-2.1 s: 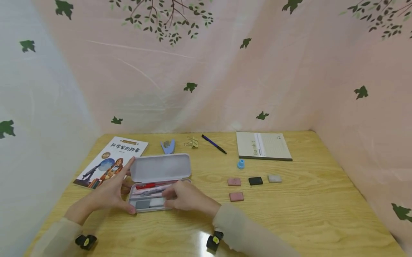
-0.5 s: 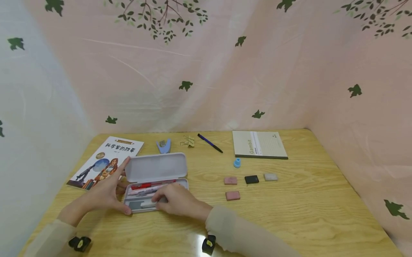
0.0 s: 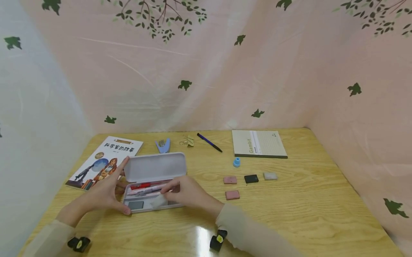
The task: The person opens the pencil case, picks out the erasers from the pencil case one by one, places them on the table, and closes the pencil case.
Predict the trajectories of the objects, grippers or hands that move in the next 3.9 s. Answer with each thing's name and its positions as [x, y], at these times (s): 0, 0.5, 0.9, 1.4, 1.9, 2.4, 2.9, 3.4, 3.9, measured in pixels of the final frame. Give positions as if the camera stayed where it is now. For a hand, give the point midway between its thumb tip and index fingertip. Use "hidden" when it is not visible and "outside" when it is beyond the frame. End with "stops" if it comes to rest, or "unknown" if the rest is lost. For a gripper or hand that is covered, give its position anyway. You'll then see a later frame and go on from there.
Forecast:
white eraser: [158, 202] [191, 205] [227, 193] [252, 191] [256, 190] stops
right hand: [163, 196] [198, 198] [233, 188] [257, 186] [262, 185] [259, 180] [221, 175] [174, 189] [144, 202]

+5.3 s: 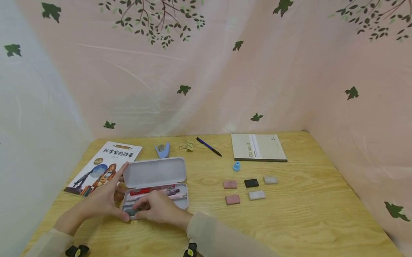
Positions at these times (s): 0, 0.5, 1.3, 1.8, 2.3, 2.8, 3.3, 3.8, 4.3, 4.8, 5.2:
dark gray eraser: [131, 211] [133, 211] [157, 211] [203, 205] [250, 190] [275, 187] [276, 191] stops
right hand: [134, 214] [137, 210] [164, 207] [210, 200] [256, 188] [280, 185] [282, 187] [282, 183] [251, 156] [199, 154] [185, 158]

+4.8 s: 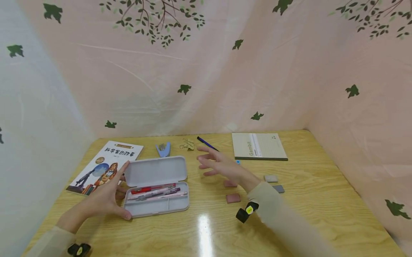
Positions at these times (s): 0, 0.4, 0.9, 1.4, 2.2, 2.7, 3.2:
pale lavender pencil case: [156, 186] [156, 186] [155, 187] [155, 191] [155, 198] stops
left hand: [131, 186] [131, 186] [129, 186] [129, 192] [127, 195] [129, 196] [130, 196]
right hand: [199, 153] [185, 157] [183, 162] [185, 167] [182, 188] [182, 190] [182, 192]

